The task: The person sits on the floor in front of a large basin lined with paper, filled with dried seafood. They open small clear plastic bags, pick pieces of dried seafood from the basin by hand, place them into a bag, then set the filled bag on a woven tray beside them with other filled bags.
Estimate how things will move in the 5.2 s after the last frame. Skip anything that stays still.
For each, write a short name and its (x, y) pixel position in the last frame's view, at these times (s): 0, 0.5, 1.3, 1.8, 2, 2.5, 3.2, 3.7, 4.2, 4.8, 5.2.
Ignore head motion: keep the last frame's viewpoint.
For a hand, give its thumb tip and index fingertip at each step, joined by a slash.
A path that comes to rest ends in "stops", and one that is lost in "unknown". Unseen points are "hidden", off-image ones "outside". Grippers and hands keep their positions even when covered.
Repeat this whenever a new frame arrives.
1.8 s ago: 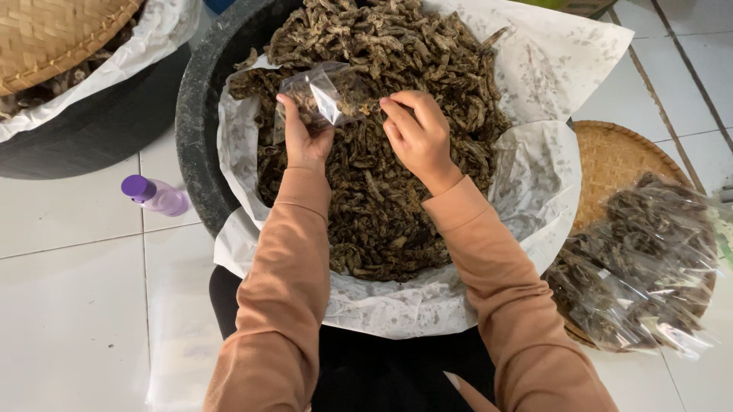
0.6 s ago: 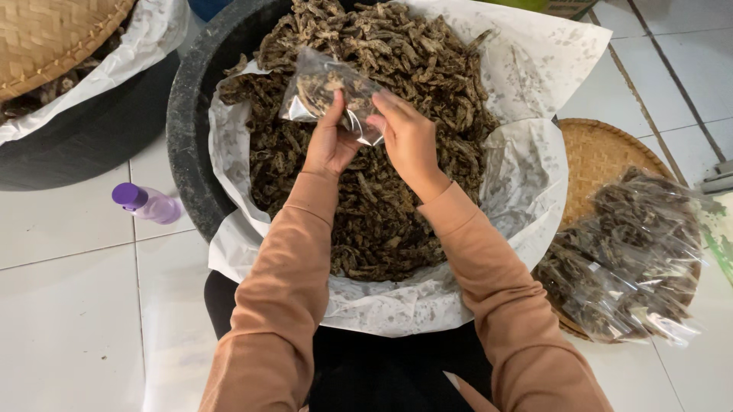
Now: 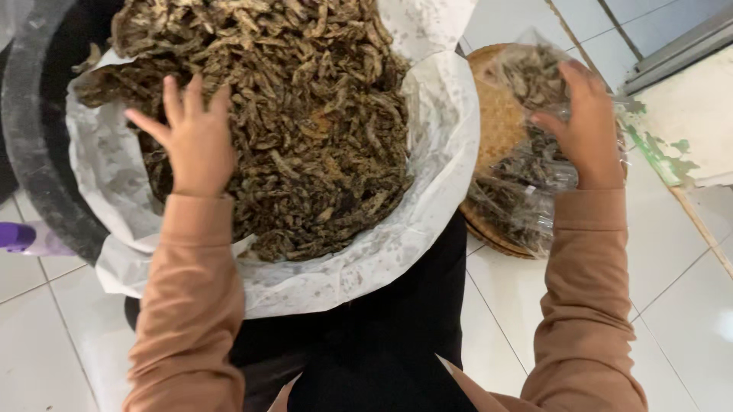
small clear plastic bag: (531, 76) (505, 186) hidden hidden hidden hidden hidden hidden hidden hidden hidden
small clear plastic bag: hidden hidden outside (276, 103) (270, 119) (261, 110) (217, 83) (217, 58) (236, 57) (208, 105) (132, 78)
left hand: (218, 116)/(232, 89) (78, 286)/(17, 305) outside (252, 71)/(245, 70) (274, 95)/(235, 90) (234, 106)/(234, 69) (304, 165)/(285, 99) (201, 79)/(159, 61) (245, 79)/(246, 46) (168, 76)/(156, 29) (24, 101)/(59, 98)
right hand: (527, 121)/(557, 67) (513, 184)/(523, 157) (399, 74)/(407, 35) (342, 39)/(347, 14) (310, 70)/(301, 57) (288, 109)/(271, 101) (295, 133)/(269, 114) (270, 136)/(238, 99) (260, 121)/(249, 64) (227, 149)/(192, 105) (249, 125)/(244, 85)

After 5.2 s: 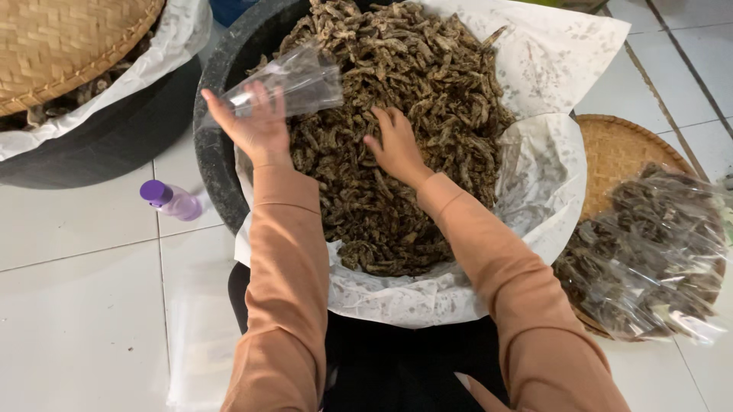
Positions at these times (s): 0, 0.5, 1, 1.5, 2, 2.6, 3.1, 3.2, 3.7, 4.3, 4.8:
small clear plastic bag: (286, 87) (332, 96) (342, 90) (354, 102) (351, 109) (351, 87) (349, 86) (349, 84) (352, 84) (359, 86) (371, 69)
handful of dried seafood: hidden hidden (442, 76) (443, 43) (391, 60) (426, 32) (371, 61) (369, 59) (352, 94) (356, 98) (357, 97)
left hand: (215, 90)/(224, 92) (264, 96)/(286, 95) (274, 102)/(297, 116) (291, 91)/(330, 102) (286, 109)/(329, 105) (276, 108)/(323, 87) (280, 111)/(333, 85) (279, 112)/(329, 88) (279, 114)/(324, 90) (282, 110)/(330, 84) (291, 100)/(328, 85)
right hand: (361, 143)/(368, 109) (375, 140)/(352, 115) (432, 92)/(427, 73) (440, 65)/(429, 40) (392, 83)/(389, 42) (430, 14)/outside (365, 46)/(378, 27) (371, 37)/(387, 22) (394, 40)/(389, 8) (369, 56)/(368, 47) (319, 122)/(313, 85)

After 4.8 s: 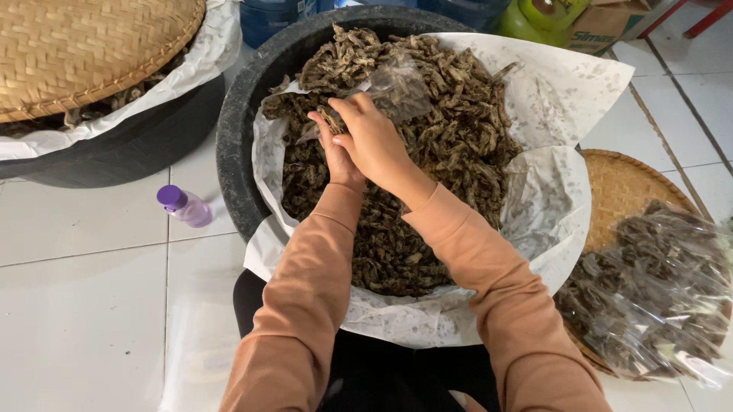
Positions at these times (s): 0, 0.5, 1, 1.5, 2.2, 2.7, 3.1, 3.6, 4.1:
small clear plastic bag: (387, 94) (378, 108) (355, 116) (363, 117) (347, 116) (347, 118) (354, 123) (357, 131) (348, 122)
handful of dried seafood: (373, 119) (375, 117) (351, 116) (353, 125) (334, 125) (330, 129) (336, 130) (344, 133) (334, 124)
handful of dried seafood: hidden hidden hidden hidden hidden (401, 147) (415, 126) (415, 114) (394, 127)
left hand: (309, 118)/(345, 107) (299, 125)/(354, 102) (304, 104)/(317, 85) (322, 101)/(337, 95) (297, 117)/(313, 103) (300, 113)/(314, 105) (316, 116)/(328, 109) (324, 129)/(339, 116) (312, 117)/(331, 106)
right hand: (335, 140)/(333, 105) (415, 93)/(421, 88) (397, 142)/(397, 141) (384, 126)/(376, 115) (370, 237)/(359, 200) (401, 169)/(400, 131) (416, 146)/(426, 108) (422, 122)/(435, 114) (414, 140)/(425, 146)

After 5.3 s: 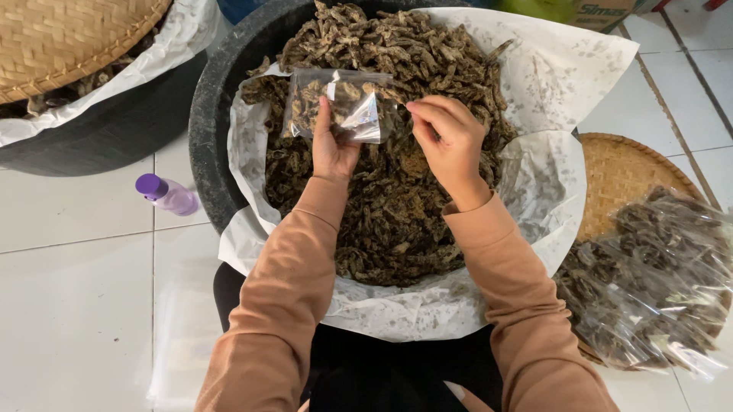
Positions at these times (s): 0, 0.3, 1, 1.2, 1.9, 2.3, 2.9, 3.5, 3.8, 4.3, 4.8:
small clear plastic bag: (337, 105) (361, 101) (360, 108) (390, 115) (647, 231) (665, 238) hidden hidden hidden hidden hidden
small clear plastic bag: hidden hidden hidden hidden hidden hidden (177, 332) (332, 87) (394, 111) (369, 102) (414, 78)
handful of dried seafood: (315, 106) (340, 91) (341, 103) (370, 108) hidden hidden hidden hidden hidden hidden hidden
handful of dried seafood: (372, 94) (370, 109) (373, 111) (400, 120) hidden hidden hidden hidden hidden hidden hidden
left hand: (323, 100)/(340, 94) (353, 102)/(369, 99) (367, 108)/(378, 105) (406, 121)/(417, 116) (294, 157)/(278, 106) (216, 289)/(155, 269) (148, 297)/(156, 281) (313, 61)/(313, 76) (389, 106)/(383, 105) (381, 126)/(393, 103) (443, 171)/(463, 147)
right hand: (412, 115)/(409, 105) (401, 121)/(397, 105) (400, 138)/(396, 126) (413, 159)/(428, 123) (621, 245)/(655, 220) (640, 265)/(657, 241) (616, 201)/(634, 181) (410, 144)/(410, 126) (421, 134)/(408, 115) (401, 149)/(400, 139) (406, 135)/(390, 114)

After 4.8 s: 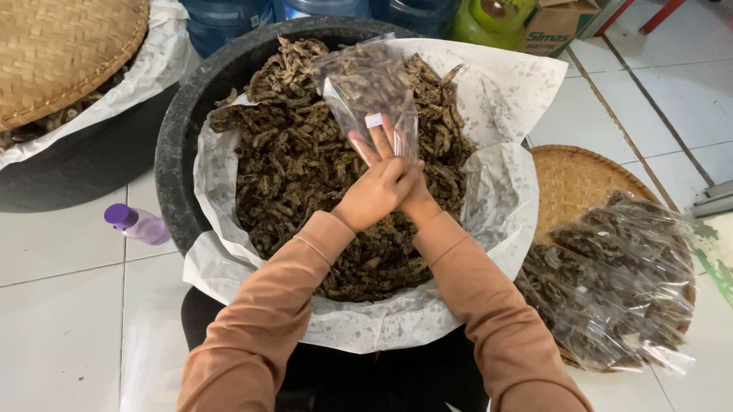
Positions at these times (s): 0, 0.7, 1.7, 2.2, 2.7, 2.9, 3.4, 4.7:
small clear plastic bag: (369, 101) (363, 130) (281, 132) (296, 132) (320, 143) (319, 137) (308, 124) (301, 112)
handful of dried seafood: hidden hidden (295, 68) (356, 83) (346, 73) (330, 77) (362, 36) (312, 120)
left hand: (403, 184)/(418, 161) (351, 146)/(363, 114) (235, 153)/(252, 147) (250, 150)/(274, 141) (277, 145)/(303, 143) (283, 147)/(306, 136) (272, 141)/(293, 134) (256, 134)/(287, 113)
right hand: (368, 154)/(351, 135) (359, 162)/(368, 117) (285, 98)/(285, 44) (363, 97)/(365, 72) (362, 91)/(348, 58) (341, 101)/(330, 69) (373, 47)/(372, 20) (315, 152)/(312, 139)

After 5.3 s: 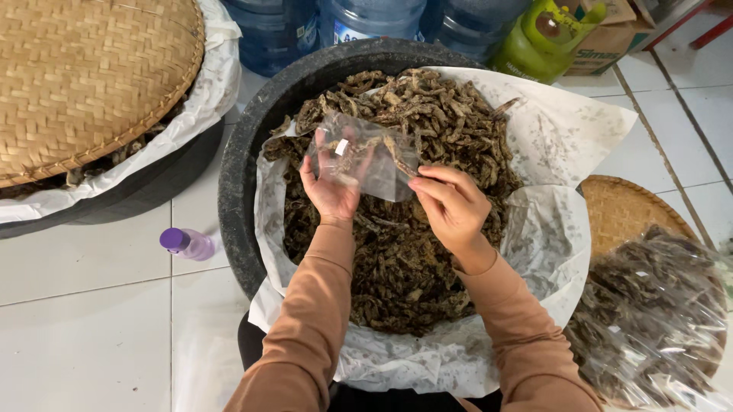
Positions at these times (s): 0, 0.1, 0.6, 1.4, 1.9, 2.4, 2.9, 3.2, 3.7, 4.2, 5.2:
small clear plastic bag: (364, 158) (366, 156) (361, 150) (367, 154) (349, 156) (348, 148) (357, 143) (368, 149) (372, 150) (370, 153) (377, 170)
handful of dried seafood: (361, 154) (361, 150) (359, 150) (360, 160) (354, 165) (343, 150) (350, 149) (354, 150) (363, 157) (355, 156) (358, 175)
left hand: (307, 157)/(324, 132) (305, 154)/(322, 129) (311, 146)/(323, 134) (348, 150)/(353, 142) (318, 151)/(327, 147) (305, 143)/(324, 127) (330, 145)/(339, 131) (334, 149)/(346, 140) (336, 160)/(351, 147) (337, 154)/(348, 150) (325, 164)/(345, 149)
right hand: (413, 181)/(416, 178) (412, 187)/(413, 185) (416, 185)/(423, 185) (394, 182)/(382, 166) (392, 185)/(393, 174) (385, 179)/(391, 177) (375, 180)/(378, 168) (393, 173)/(380, 157) (379, 199)/(382, 187) (402, 185)/(402, 181) (439, 196)/(438, 192)

